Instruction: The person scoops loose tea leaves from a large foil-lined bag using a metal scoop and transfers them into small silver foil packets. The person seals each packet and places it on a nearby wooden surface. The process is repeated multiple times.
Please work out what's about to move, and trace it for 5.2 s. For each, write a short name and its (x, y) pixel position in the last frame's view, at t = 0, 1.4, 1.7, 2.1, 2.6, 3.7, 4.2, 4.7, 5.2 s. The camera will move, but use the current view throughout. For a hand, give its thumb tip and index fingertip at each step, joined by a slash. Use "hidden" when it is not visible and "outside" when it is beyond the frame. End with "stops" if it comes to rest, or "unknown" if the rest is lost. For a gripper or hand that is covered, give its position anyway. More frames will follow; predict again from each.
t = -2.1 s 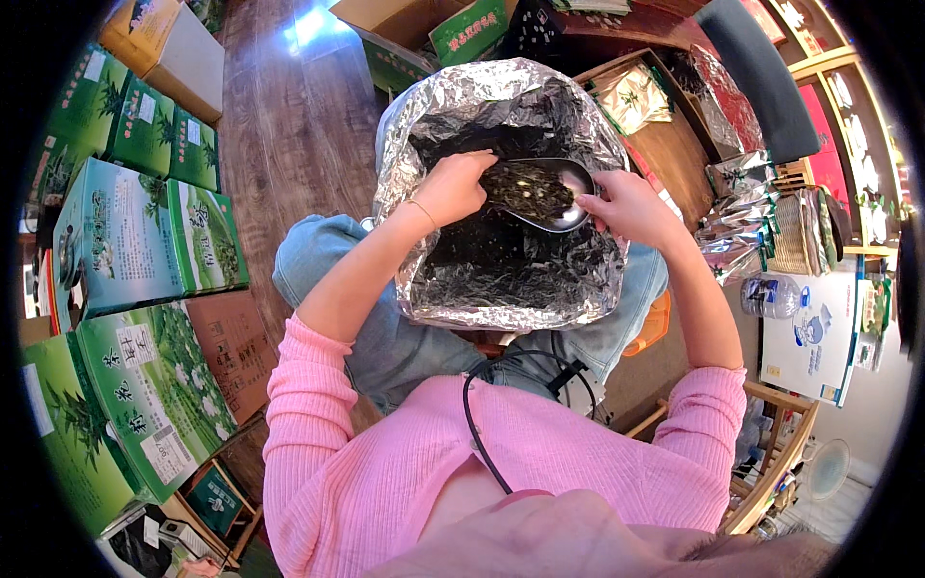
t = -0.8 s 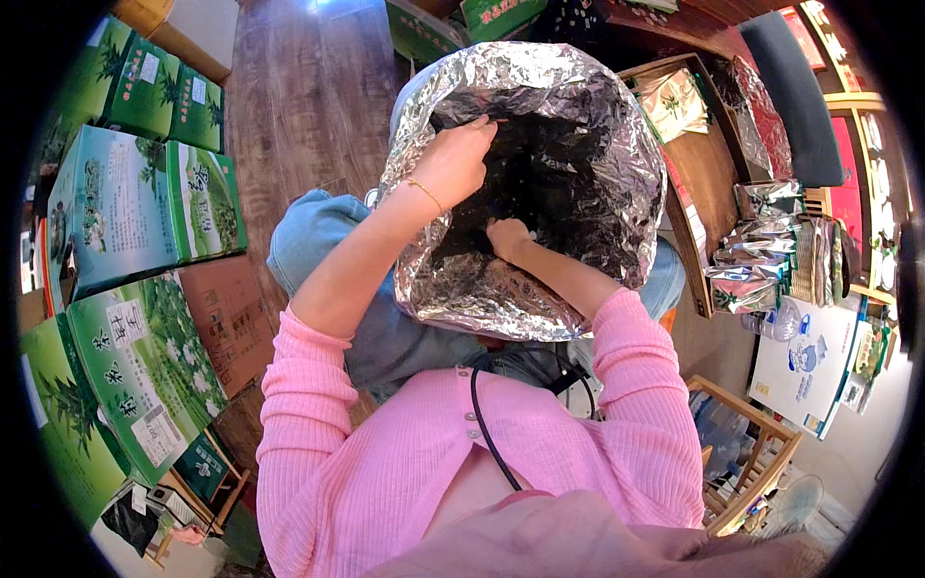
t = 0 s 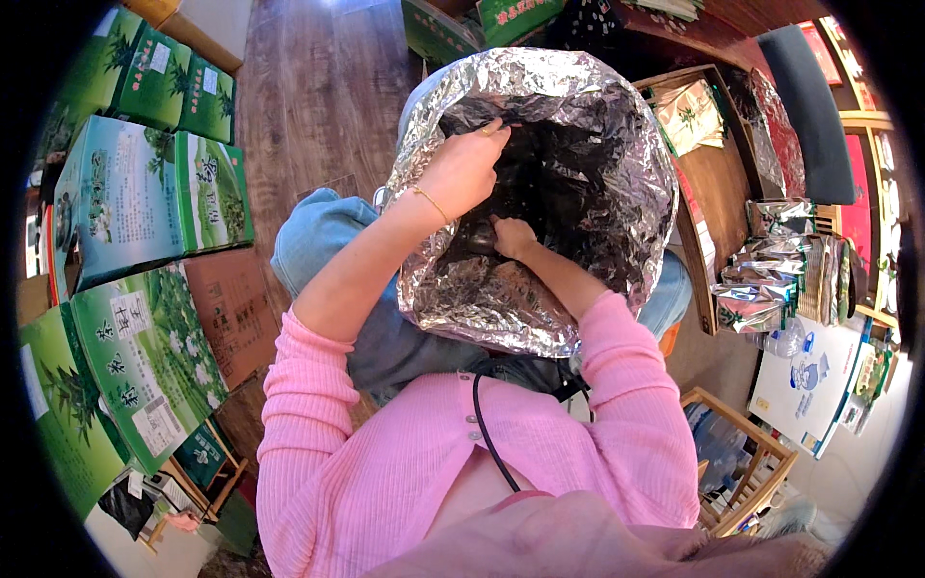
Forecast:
metal scoop: (478, 234) (491, 217) (532, 238) (570, 205) (583, 204) (533, 218) (466, 240) (466, 234) (476, 229)
small silver foil packet with green trim: (509, 147) (504, 139) (510, 146) (519, 148) (526, 167) (512, 151) (510, 154) (506, 153) (511, 147)
left hand: (480, 164)/(506, 129) (470, 149)/(495, 113) (475, 154)/(503, 120) (490, 172)/(523, 134) (506, 176)/(531, 141) (483, 156)/(509, 123) (485, 156)/(512, 119) (483, 154)/(507, 119) (486, 151)/(513, 114)
right hand: (500, 241)/(495, 217) (521, 217)/(515, 206) (578, 246)/(564, 233) (619, 226)/(607, 213) (626, 224)/(631, 234) (525, 212)/(525, 208) (483, 241)/(486, 229) (483, 230)/(475, 217) (501, 223)/(496, 214)

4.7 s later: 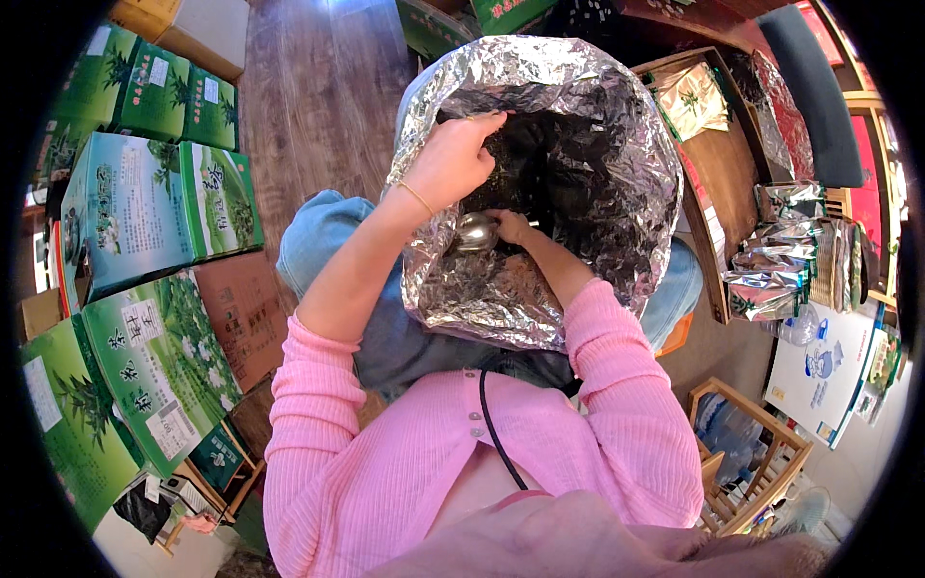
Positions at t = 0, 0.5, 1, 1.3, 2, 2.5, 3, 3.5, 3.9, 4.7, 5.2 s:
metal scoop: (474, 231) (484, 226) (547, 236) (589, 187) (628, 167) (513, 214) (473, 231) (476, 234) (479, 224) (578, 172) (561, 194)
left hand: (483, 150)/(506, 114) (486, 146)/(511, 108) (481, 156)/(508, 118) (489, 169)/(516, 132) (473, 160)/(503, 129) (472, 150)/(494, 110) (481, 146)/(507, 105) (476, 148)/(504, 106) (475, 147)/(499, 106) (482, 160)/(508, 122) (478, 152)/(498, 113)
right hand: (491, 226)/(483, 214) (509, 219)/(504, 210) (599, 238)/(584, 232) (643, 197)/(642, 206) (668, 177)/(690, 171) (516, 205)/(515, 202) (492, 230)/(487, 220) (491, 229)/(488, 220) (498, 219)/(496, 215) (624, 176)/(641, 179) (592, 197)/(594, 193)

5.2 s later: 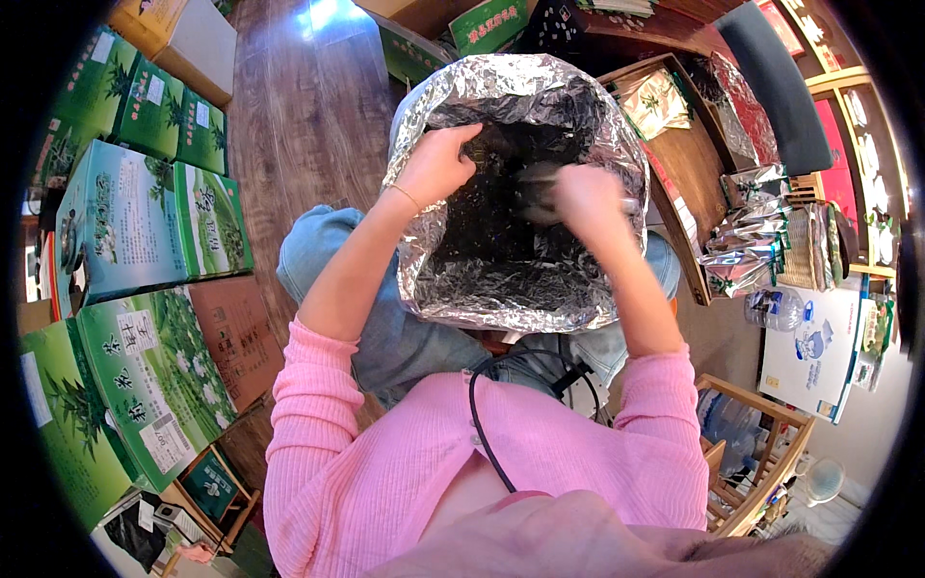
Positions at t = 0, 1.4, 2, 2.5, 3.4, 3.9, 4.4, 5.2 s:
metal scoop: (541, 194) (480, 238) stops
small silver foil packet with green trim: (490, 150) (513, 142) (547, 144) (543, 145) (545, 131) (548, 150) (533, 147) (534, 155)
left hand: (465, 158)/(481, 123) (489, 150)/(498, 116) (531, 199)/(511, 104) (519, 178)/(507, 118) (537, 194)/(518, 136) (544, 213)/(539, 127) (510, 130)/(507, 125) (536, 176)/(517, 117)
right hand: (569, 195)/(571, 191) (508, 173)/(514, 145) (586, 138)/(588, 127) (606, 152)/(619, 144) (556, 179)/(593, 145) (576, 135)/(583, 131) (556, 129)/(559, 128) (561, 112)/(551, 118)

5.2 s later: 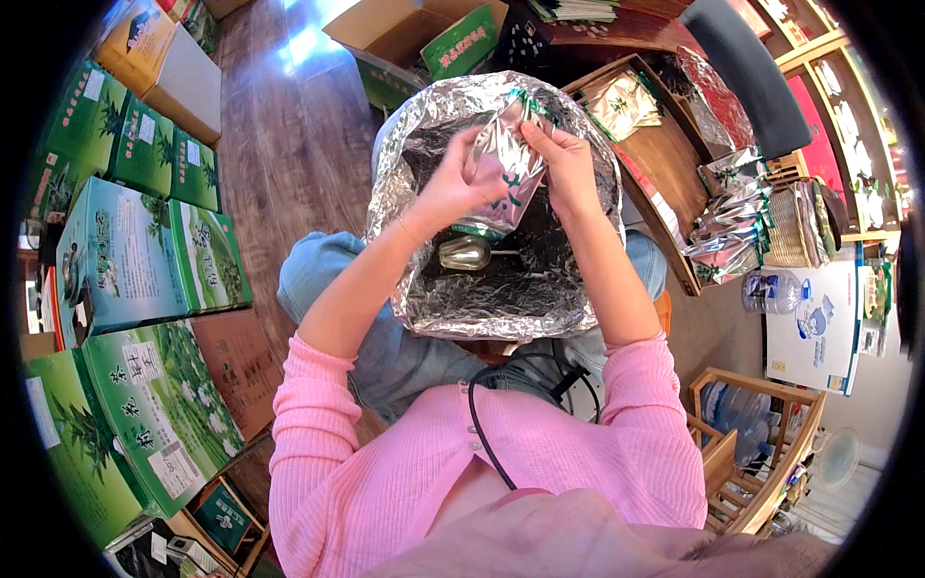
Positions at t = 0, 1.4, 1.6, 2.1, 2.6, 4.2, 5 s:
small silver foil packet with green trim: (504, 168) (547, 248) (552, 246) (543, 238) (554, 228) (518, 163) (694, 153)
left hand: (507, 187)/(486, 134) (448, 167)/(451, 141) (448, 166)/(451, 139) (452, 170)/(449, 136) (469, 189)/(461, 148) (493, 172)/(483, 164) (459, 160)/(464, 142)
right hand: (525, 124)/(516, 131) (541, 249)/(539, 235) (546, 250)/(549, 230) (540, 257)/(542, 229) (549, 244)/(553, 210) (535, 158)/(550, 158) (734, 135)/(733, 124)

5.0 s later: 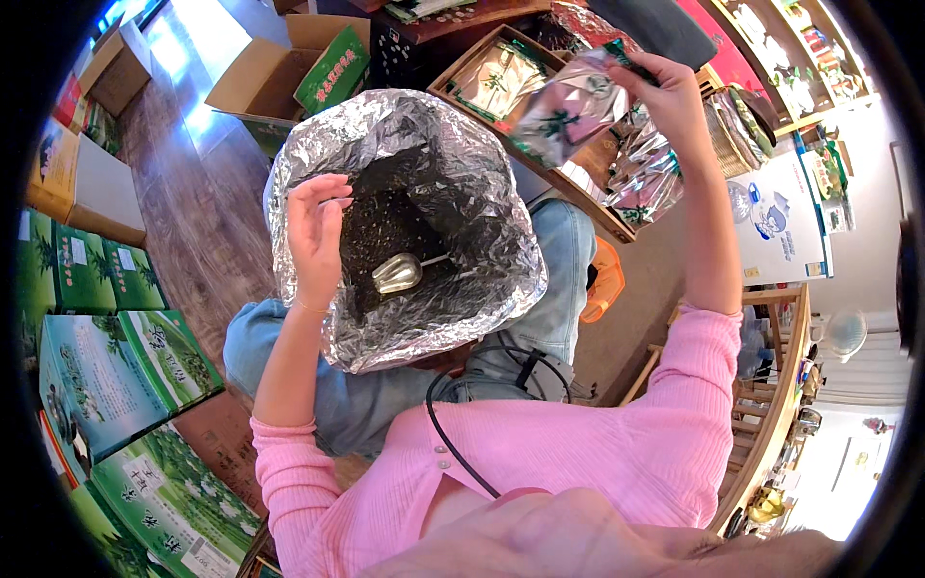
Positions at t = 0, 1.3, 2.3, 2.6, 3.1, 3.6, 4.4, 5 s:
small silver foil packet with green trim: (575, 104) (625, 111) stops
small silver foil packet with green trim: hidden hidden (494, 77) (491, 88) (455, 164) (423, 201) (380, 259) (373, 237)
left hand: (333, 202)/(333, 182) (339, 202)/(342, 185) (344, 203)/(345, 190) (356, 203)/(355, 187) (366, 212)/(362, 170) (357, 216)/(352, 225) (371, 235)/(374, 242) (374, 234)/(381, 224)
right hand: (611, 71)/(608, 60) (600, 128)/(595, 118) (485, 115)/(505, 107) (509, 87)/(514, 82) (521, 158)/(521, 147) (476, 184)/(473, 169) (401, 278)/(377, 227) (401, 275)/(377, 226)

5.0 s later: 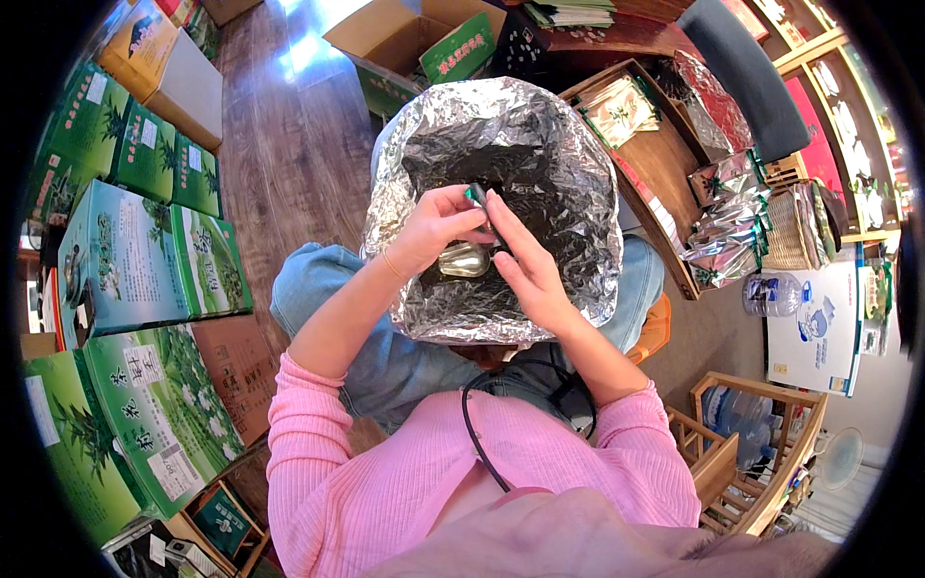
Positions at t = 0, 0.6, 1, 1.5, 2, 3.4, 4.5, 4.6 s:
small silver foil packet with green trim: (480, 214) (493, 208) (471, 191) (514, 205) (528, 234) (528, 231) (477, 209) (470, 199)
left hand: (480, 212)/(489, 205) (493, 225)/(482, 222) (495, 243)/(493, 236) (508, 281)/(504, 275) (468, 171)/(466, 164) (461, 170)/(464, 196) (461, 210)/(464, 204) (446, 205)/(453, 197)
right hand: (495, 259)/(490, 204) (515, 251)/(507, 220) (515, 257)/(507, 241) (503, 248)/(500, 209) (516, 227)/(505, 203) (551, 242)/(542, 221) (492, 236)/(490, 235) (497, 200)/(492, 201)

